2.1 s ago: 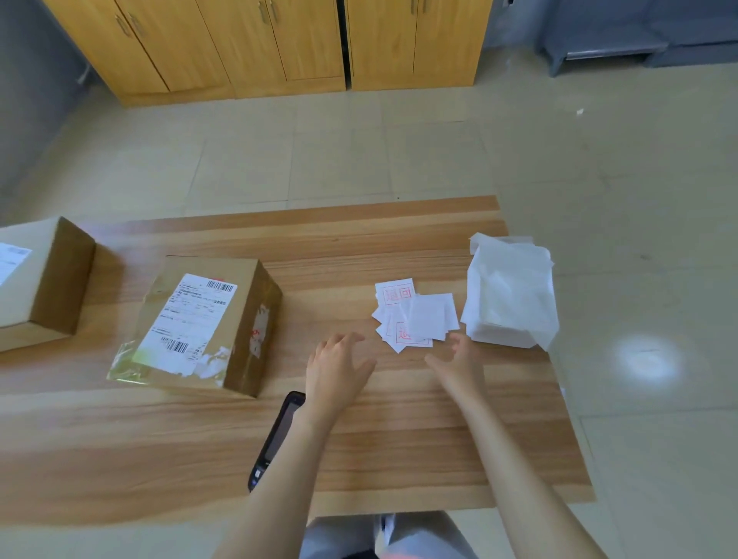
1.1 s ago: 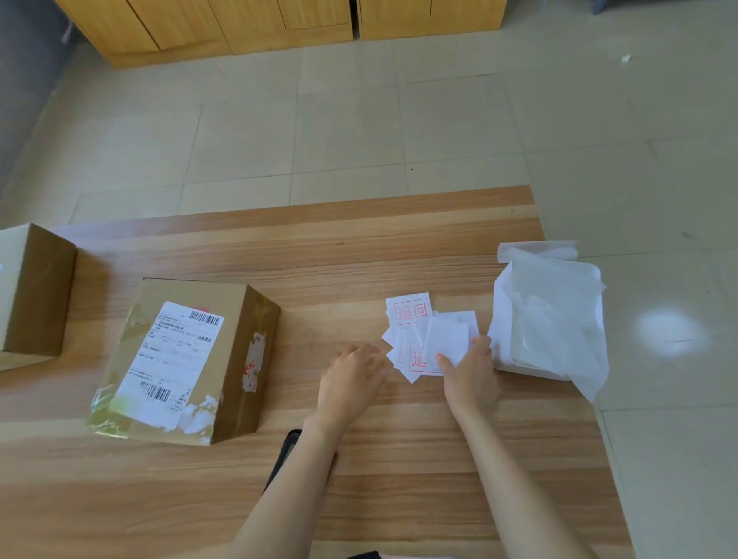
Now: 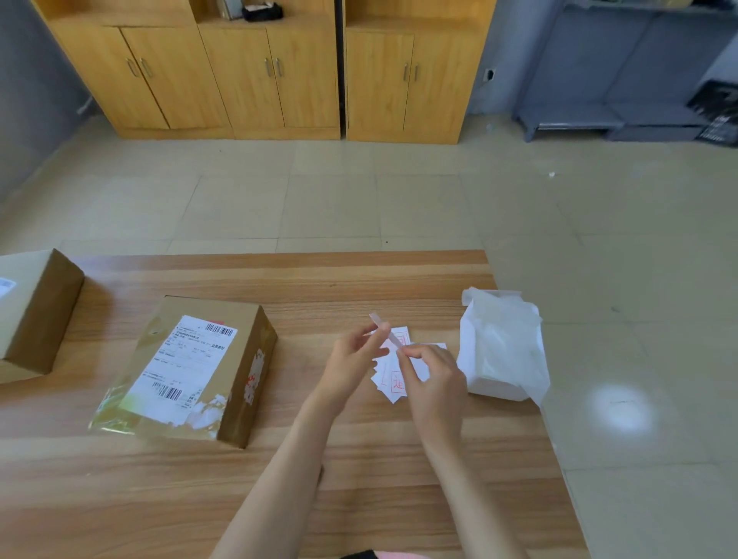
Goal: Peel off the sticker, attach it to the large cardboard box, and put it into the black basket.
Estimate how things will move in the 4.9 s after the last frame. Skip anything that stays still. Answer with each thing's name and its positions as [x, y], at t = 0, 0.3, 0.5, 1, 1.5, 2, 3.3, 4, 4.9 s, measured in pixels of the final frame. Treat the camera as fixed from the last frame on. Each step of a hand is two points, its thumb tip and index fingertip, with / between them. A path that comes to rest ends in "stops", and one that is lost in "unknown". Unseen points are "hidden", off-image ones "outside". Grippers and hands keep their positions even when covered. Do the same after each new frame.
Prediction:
white sticker with red characters: [385, 330] [382, 341] [389, 347] [403, 339] [395, 338] [389, 348] [376, 342] [377, 341] [391, 367]
white backing sheet with red characters: hidden hidden hidden hidden hidden hidden [411, 351] [401, 369] [399, 379]
left hand: [389, 325]/[392, 328] [369, 334]/[386, 349] [377, 336]/[386, 362] [394, 330]/[409, 353] [389, 327]/[403, 336] [385, 331]/[399, 335] [351, 328]/[366, 337] [366, 332]/[380, 339] [401, 328]/[400, 328]
right hand: [402, 356]/[403, 357] [380, 373]/[384, 374] [372, 370]/[388, 354] [390, 352]/[403, 339] [391, 346]/[393, 348] [407, 348]/[394, 362] [434, 342]/[445, 317] [407, 326]/[401, 340] [401, 329]/[388, 336]

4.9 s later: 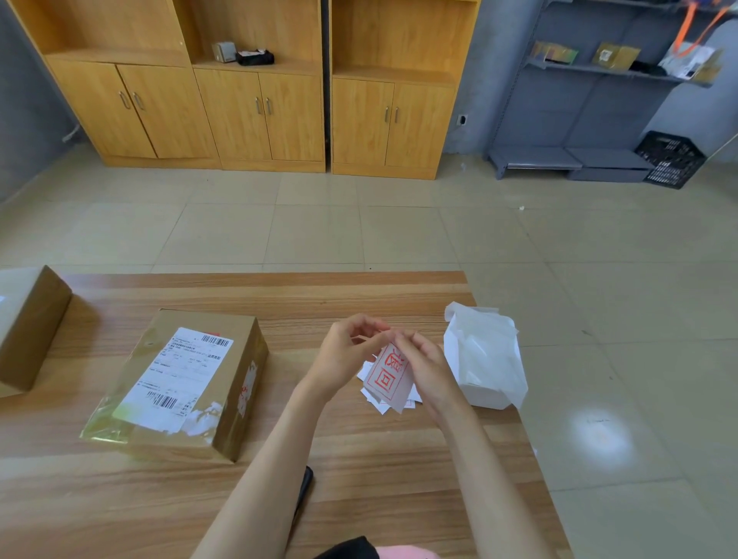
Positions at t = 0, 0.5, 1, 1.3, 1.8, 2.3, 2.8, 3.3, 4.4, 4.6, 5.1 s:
white sticker with red characters: [384, 367] [388, 368] [397, 370] [392, 370] [384, 366] [391, 361] [402, 358] [401, 351] [381, 336] [374, 333] [360, 326]
white backing sheet with red characters: [391, 378] [394, 377] [403, 374] [395, 374] [386, 369] [399, 362] [410, 356] [421, 349] [402, 352] [396, 351] [396, 349]
left hand: [392, 332]/[391, 331] [383, 332]/[388, 335] [389, 336]/[392, 338] [391, 339]/[392, 340] [385, 331]/[385, 333] [390, 336]/[389, 340] [389, 334]/[389, 337] [386, 332]/[386, 335] [364, 316]/[365, 318] [358, 312]/[358, 315] [336, 307]/[337, 310]
right hand: [392, 333]/[381, 339] [391, 335]/[382, 343] [396, 334]/[390, 342] [394, 337]/[389, 340] [387, 342]/[383, 325] [396, 350]/[389, 342] [414, 357]/[402, 347] [416, 360]/[406, 352] [415, 354]/[414, 355] [415, 355]/[414, 356] [417, 360]/[417, 362]

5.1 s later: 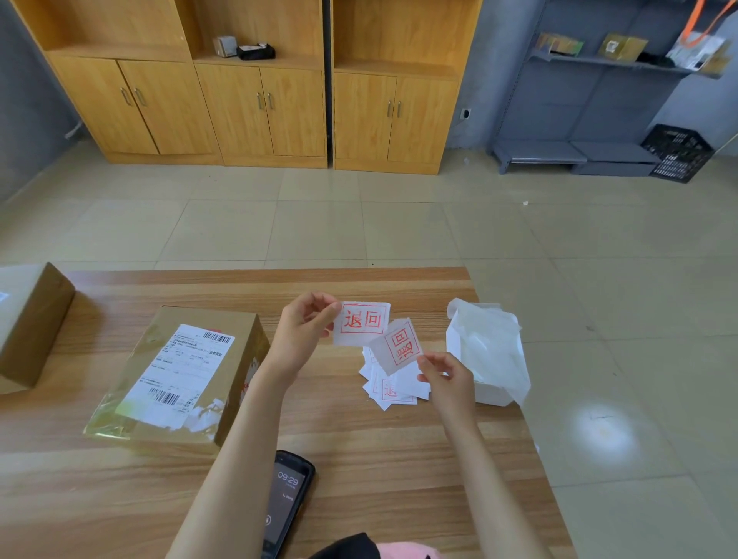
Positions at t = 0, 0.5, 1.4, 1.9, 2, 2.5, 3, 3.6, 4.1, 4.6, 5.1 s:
white sticker with red characters: [361, 323] [346, 322] [340, 356] [283, 393] [269, 397] [198, 416] [191, 417] [194, 415] [195, 416] hidden hidden
white backing sheet with red characters: [398, 346] [403, 354] [404, 384] [405, 398] stops
left hand: [337, 303]/[338, 307] [318, 303]/[320, 305] [313, 336]/[314, 336] [253, 389]/[251, 378] [241, 396]/[239, 378] [170, 415]/[162, 394] [163, 412]/[142, 405] [166, 412]/[149, 406] [170, 414]/[154, 408] [183, 425]/[193, 383] [172, 437]/[195, 400]
right hand: [419, 356]/[419, 359] [423, 373]/[422, 376] [364, 330]/[362, 335] [306, 377]/[313, 373] [295, 381]/[302, 379] [229, 406]/[228, 400] [219, 414]/[217, 402] [213, 413]/[226, 390] [213, 413]/[223, 391] [184, 413]/[203, 375] [187, 423]/[204, 384]

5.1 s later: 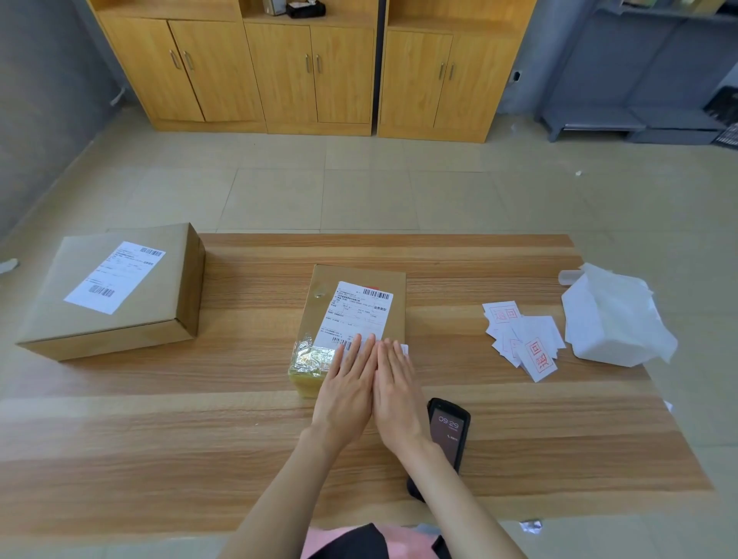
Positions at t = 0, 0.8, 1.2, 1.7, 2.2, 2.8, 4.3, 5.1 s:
white sticker with red characters: hidden [381, 363] [373, 363] [383, 366] [376, 353] [274, 406] outside outside
cardboard box with yellowish tape and shipping label: [351, 326] [351, 326] [351, 326] [356, 325] [341, 315] [216, 371] outside outside
left hand: [372, 379]/[376, 348] [355, 369]/[350, 335] [336, 349]/[316, 317] [328, 327]/[304, 311] [310, 326]/[294, 311] [173, 406]/[142, 394] outside outside
right hand: [379, 367]/[386, 335] [389, 369]/[407, 339] [374, 335]/[396, 302] [375, 343]/[407, 325] [365, 333]/[388, 304] [247, 389]/[276, 331] outside outside

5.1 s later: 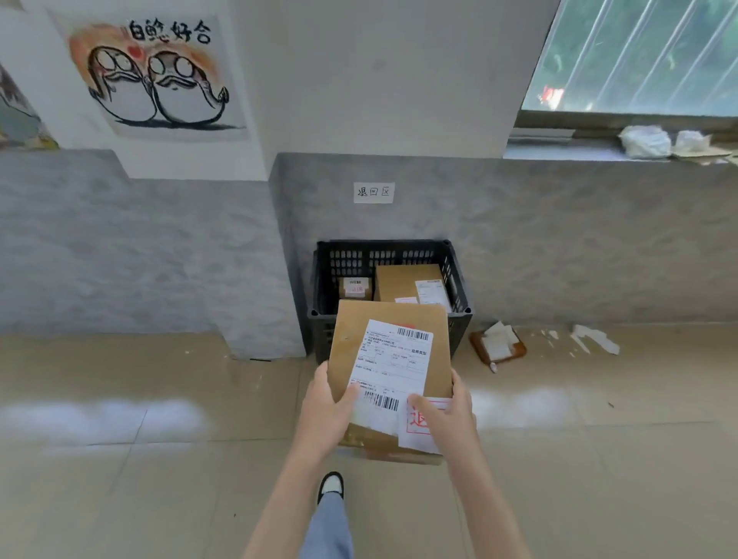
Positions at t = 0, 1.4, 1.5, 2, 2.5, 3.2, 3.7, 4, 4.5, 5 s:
white sticker with red characters: [423, 423] [374, 279] [373, 286] [366, 306] [366, 316] [365, 327] [363, 323] [364, 312] stops
cardboard box with yellowish tape and shipping label: [390, 377] [357, 260] [356, 267] [349, 286] [349, 296] [348, 307] [348, 306] [349, 296] stops
left hand: [355, 381]/[338, 355] [343, 266]/[329, 257] [342, 273]/[328, 264] [335, 293]/[327, 285] [332, 307]/[321, 297] [335, 320]/[320, 310] [338, 315]/[329, 309] [344, 295]/[341, 287] [356, 231]/[356, 220] [373, 180]/[372, 161]
right hand: [413, 398]/[441, 364] [368, 270]/[384, 262] [366, 277]/[382, 269] [360, 300]/[373, 294] [359, 310]/[372, 301] [361, 325]/[377, 312] [361, 323]/[374, 309] [365, 306]/[373, 297] [379, 245]/[385, 227] [401, 190]/[418, 165]

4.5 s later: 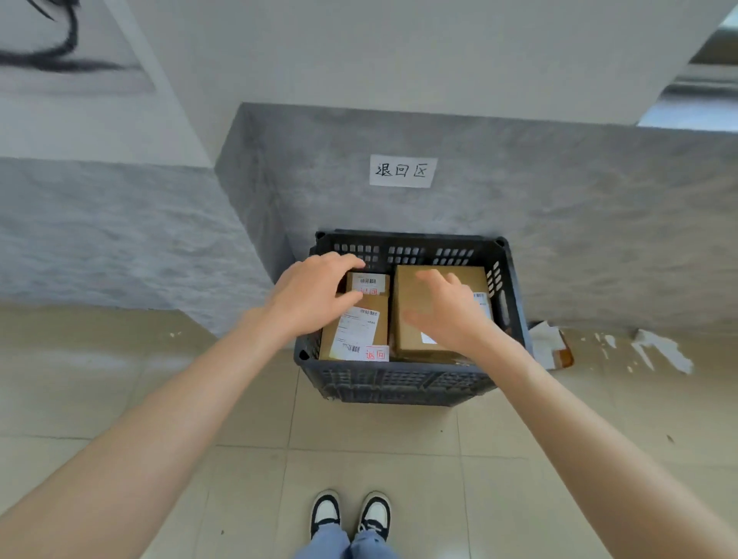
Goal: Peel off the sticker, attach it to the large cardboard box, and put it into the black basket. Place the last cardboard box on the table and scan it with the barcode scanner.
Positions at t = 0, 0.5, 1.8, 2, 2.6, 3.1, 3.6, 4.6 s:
left hand: [363, 287]/[365, 257] [403, 256]/[405, 193] unknown
right hand: [404, 309]/[417, 267] [472, 285]/[524, 209] unknown

